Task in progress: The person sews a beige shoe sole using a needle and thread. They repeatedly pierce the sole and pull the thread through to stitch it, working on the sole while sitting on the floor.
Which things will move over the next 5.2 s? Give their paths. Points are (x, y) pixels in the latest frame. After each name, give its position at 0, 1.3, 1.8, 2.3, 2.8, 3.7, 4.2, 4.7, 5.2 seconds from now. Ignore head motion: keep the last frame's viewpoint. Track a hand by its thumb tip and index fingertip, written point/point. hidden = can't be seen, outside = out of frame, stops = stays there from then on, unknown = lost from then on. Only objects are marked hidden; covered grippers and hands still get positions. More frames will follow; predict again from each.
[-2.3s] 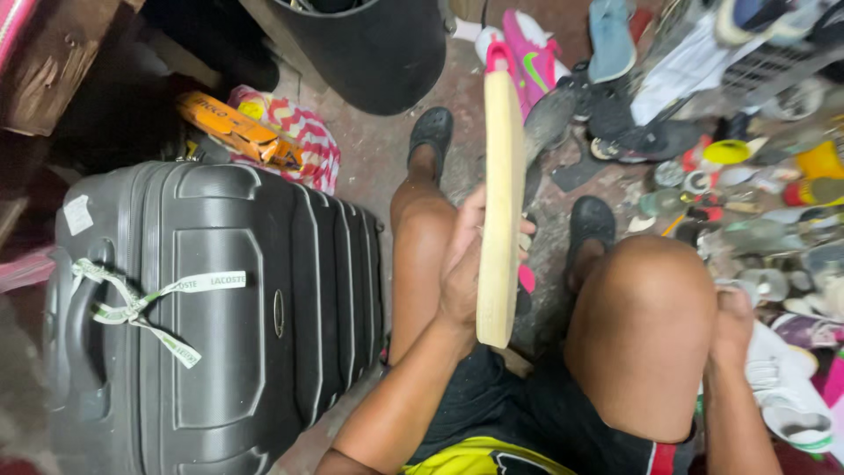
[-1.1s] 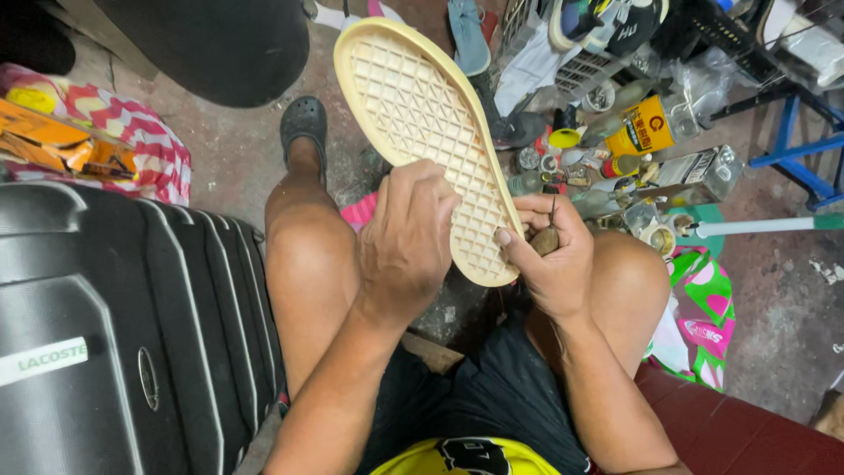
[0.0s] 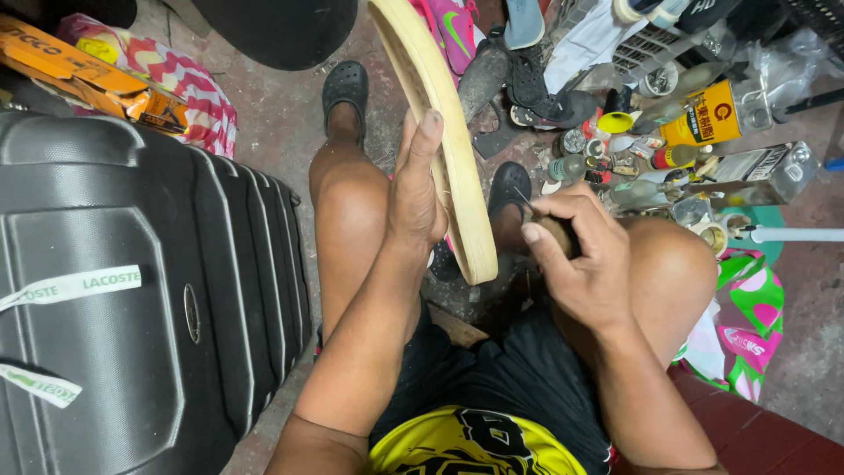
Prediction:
beige shoe sole: (446, 139) (418, 109) (467, 140) (471, 139) (471, 134) (484, 156) (498, 161) (496, 143) (493, 149)
wooden-handled stitching awl: (549, 228) (504, 225) (516, 231) (519, 225) (528, 225) (536, 226) (538, 232) (543, 235) (574, 215)
left hand: (428, 115)/(443, 100) (442, 119)/(409, 75) (463, 127)/(460, 102) (460, 119)/(471, 106) (465, 122)/(464, 95) (466, 146)/(484, 131) (495, 152)/(493, 122) (510, 143)/(492, 104) (482, 140)/(494, 114)
right hand: (529, 227)/(536, 206) (498, 226)/(482, 194) (495, 226)/(502, 234) (517, 227)/(510, 203) (518, 223)/(512, 201) (509, 225)/(513, 225) (511, 232)/(516, 231) (523, 229)/(530, 234) (555, 206)/(557, 187)

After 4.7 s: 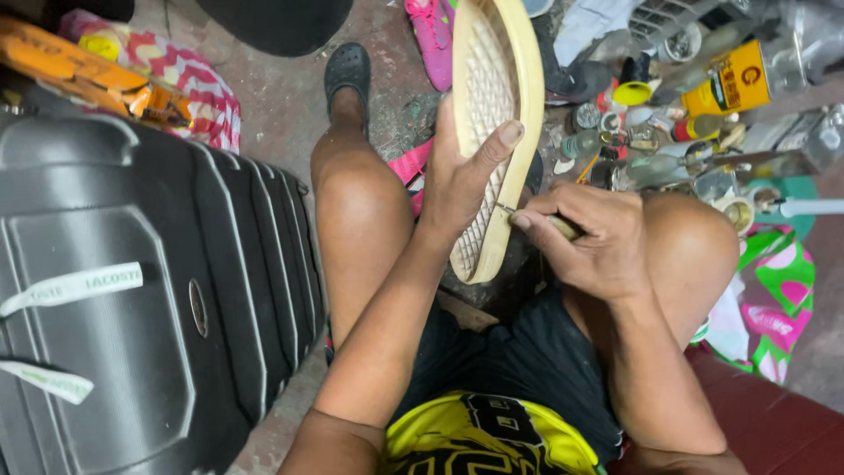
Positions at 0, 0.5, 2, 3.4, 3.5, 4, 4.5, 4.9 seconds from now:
beige shoe sole: (498, 129) (496, 134) (504, 140) (472, 131) (472, 131) (501, 154) (531, 143) (514, 142)
wooden-handled stitching awl: (549, 223) (581, 202) (533, 224) (537, 205) (541, 206) (540, 211) (568, 209) (578, 187)
white thread: (474, 203) (474, 203) (485, 208) (473, 209) (477, 208) (458, 214) (515, 203) (539, 175)
left hand: (512, 129)/(494, 88) (484, 126)/(497, 98) (487, 115)/(482, 95) (450, 97)/(467, 106) (448, 100)/(455, 96) (517, 157)/(539, 129) (519, 117)/(521, 107) (513, 107)/(497, 105)
right hand: (527, 218)/(535, 222) (561, 193)/(562, 173) (517, 219)/(525, 215) (521, 199)/(512, 172) (524, 201)/(517, 174) (512, 209)/(517, 213) (544, 204)/(544, 210) outside/(805, 139)

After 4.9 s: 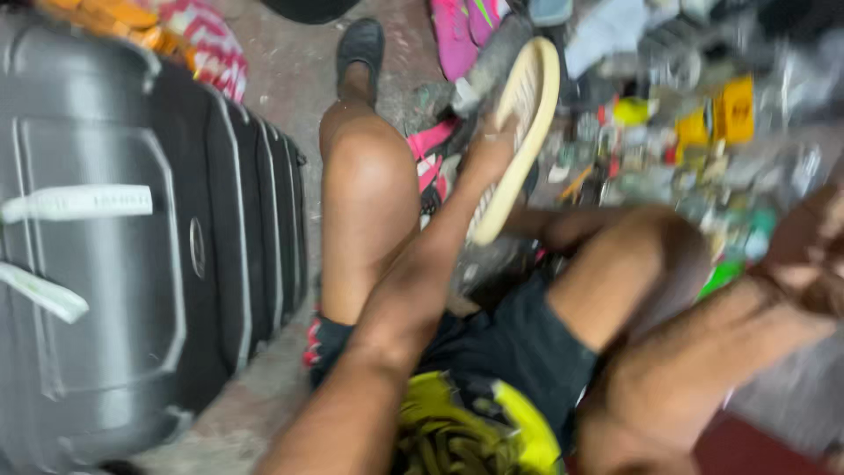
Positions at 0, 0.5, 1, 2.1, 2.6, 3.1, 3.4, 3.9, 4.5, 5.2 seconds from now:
beige shoe sole: (520, 139) (503, 96) (563, 63) (462, 91) (493, 117) (496, 128) (479, 122) (474, 110) (490, 129) (530, 128)
wooden-handled stitching awl: (578, 184) (593, 160) (629, 151) (549, 175) (590, 172) (599, 183) (583, 187) (545, 178) (547, 185) (565, 194)
white thread: (539, 166) (571, 135) (518, 113) hidden hidden hidden (451, 195) (454, 186) (457, 175) (534, 171)
left hand: (525, 103)/(509, 100) (485, 80)/(485, 55) (494, 109)/(472, 138) (450, 73)/(473, 66) (485, 85)/(513, 90) (500, 91)/(518, 98) (474, 85)/(505, 85) (469, 76)/(486, 65) (492, 99)/(510, 99) (538, 106)/(545, 103)
right hand: (839, 157)/(792, 161) (555, 164)/(574, 131) (591, 148)/(594, 132) (505, 175)/(520, 151) (547, 165)/(567, 134) (568, 176)/(579, 160) (561, 180)/(571, 162) (529, 170)/(523, 138) (527, 180)/(528, 177) (564, 174)/(553, 192)

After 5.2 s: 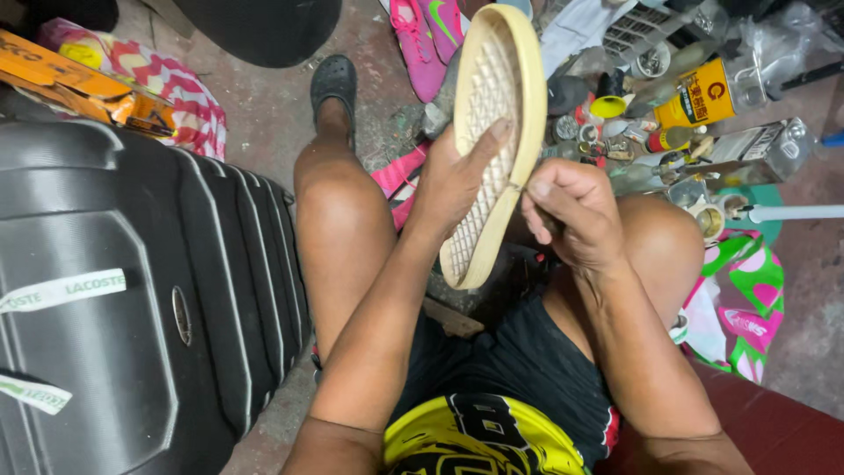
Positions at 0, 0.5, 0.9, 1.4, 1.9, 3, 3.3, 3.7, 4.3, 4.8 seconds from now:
beige shoe sole: (501, 145) (437, 131) (463, 147) (452, 135) (476, 154) (465, 119) (471, 127) (508, 117) (522, 114) (464, 151)
wooden-handled stitching awl: (547, 205) (619, 168) (553, 196) (535, 193) (531, 195) (569, 162) (582, 151) (591, 157) (609, 153) (526, 185)
white thread: (513, 186) (428, 152) (446, 174) (443, 167) (459, 177) (514, 137) (536, 122) (572, 119) (591, 108) (501, 166)
left hand: (504, 123)/(513, 117) (437, 103)/(451, 98) (449, 118)/(475, 119) (443, 106)/(463, 93) (472, 124)/(490, 122) (451, 85)/(453, 79) (451, 97)/(463, 75) (489, 117)/(486, 121) (414, 92)/(365, 69) (448, 92)/(454, 77)
right hand: (543, 185)/(536, 204) (631, 133)/(615, 127) (534, 191)/(522, 166) (515, 186)/(507, 160) (508, 191)/(511, 189) (723, 105)/(711, 124) (550, 149)/(565, 114) (555, 155)/(562, 139) (565, 155)/(581, 136) (492, 180)/(506, 163)

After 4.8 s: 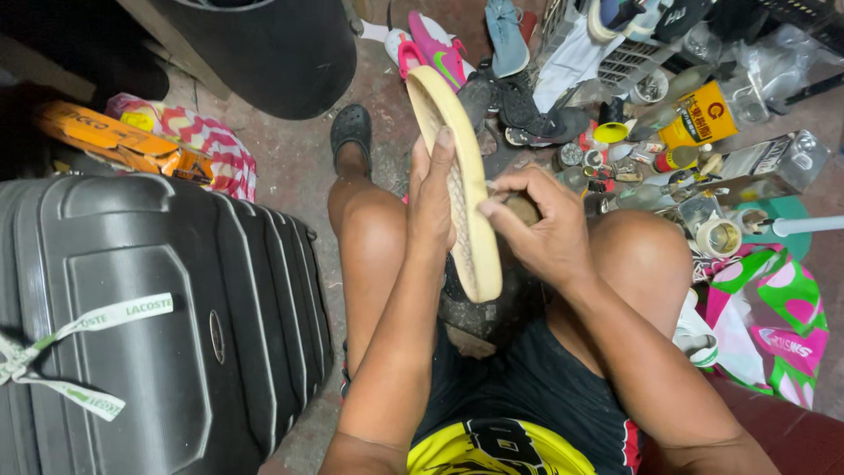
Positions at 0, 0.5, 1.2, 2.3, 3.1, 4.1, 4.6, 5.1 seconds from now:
beige shoe sole: (462, 182) (460, 185) (426, 188) (522, 188) (504, 197) (487, 197) (467, 198) (485, 202)
wooden-handled stitching awl: (517, 208) (597, 209) (681, 235) (564, 248) (556, 230) (529, 237) (555, 249) (583, 262)
white thread: (493, 193) (520, 193) hidden (534, 227) hidden hidden (458, 219) (463, 240)
left hand: (442, 133)/(449, 119) (446, 142)/(447, 123) (368, 128)/(423, 122) (537, 160)/(507, 122) (504, 155)/(496, 130) (478, 158)/(465, 135) (477, 161)/(475, 149) (479, 160)/(481, 144)
right hand: (486, 206)/(498, 190) (577, 203)/(573, 202) (696, 223)/(692, 211) (551, 236)/(544, 215) (530, 225)/(533, 223) (506, 229)/(511, 224) (735, 307)/(715, 322) (564, 250)/(558, 227)

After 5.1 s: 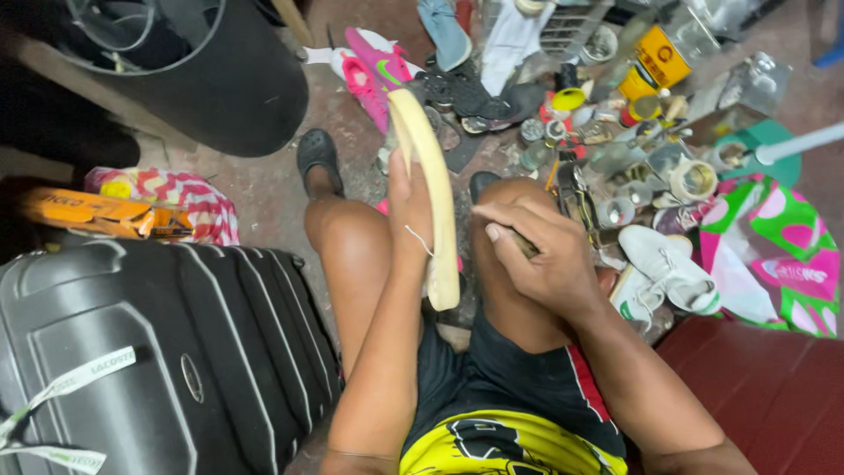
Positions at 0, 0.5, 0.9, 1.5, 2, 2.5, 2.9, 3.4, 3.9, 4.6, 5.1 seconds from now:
beige shoe sole: (433, 198) (420, 189) (419, 181) (439, 194) (459, 171) (401, 183) (392, 173) (428, 160) (391, 212) (410, 217) (413, 224)
wooden-handled stitching awl: (517, 237) (468, 232) (470, 232) (474, 224) (527, 226) (517, 191) (461, 179) (483, 168) (444, 238) (562, 226) (528, 230)
white thread: (419, 240) (415, 240) (417, 239) (421, 242) (494, 204) (444, 190) (403, 178) (351, 164) (400, 181) (476, 209) (424, 231)
left hand: (415, 158)/(416, 142) (394, 149)/(388, 131) (395, 147)/(374, 126) (421, 156)/(413, 137) (440, 134)/(417, 109) (370, 147)/(367, 139) (342, 145)/(347, 145) (321, 157)/(303, 179) (369, 148)/(330, 118) (375, 145)/(388, 127) (377, 154)/(389, 131)
right hand: (497, 229)/(484, 208) (452, 225)/(439, 205) (455, 222)/(446, 204) (461, 224)/(463, 217) (534, 213)/(526, 222) (486, 192)/(504, 197) (428, 180)/(427, 159) (452, 170)/(453, 157) (415, 247)/(427, 221) (562, 199)/(561, 219) (508, 227)/(510, 216)

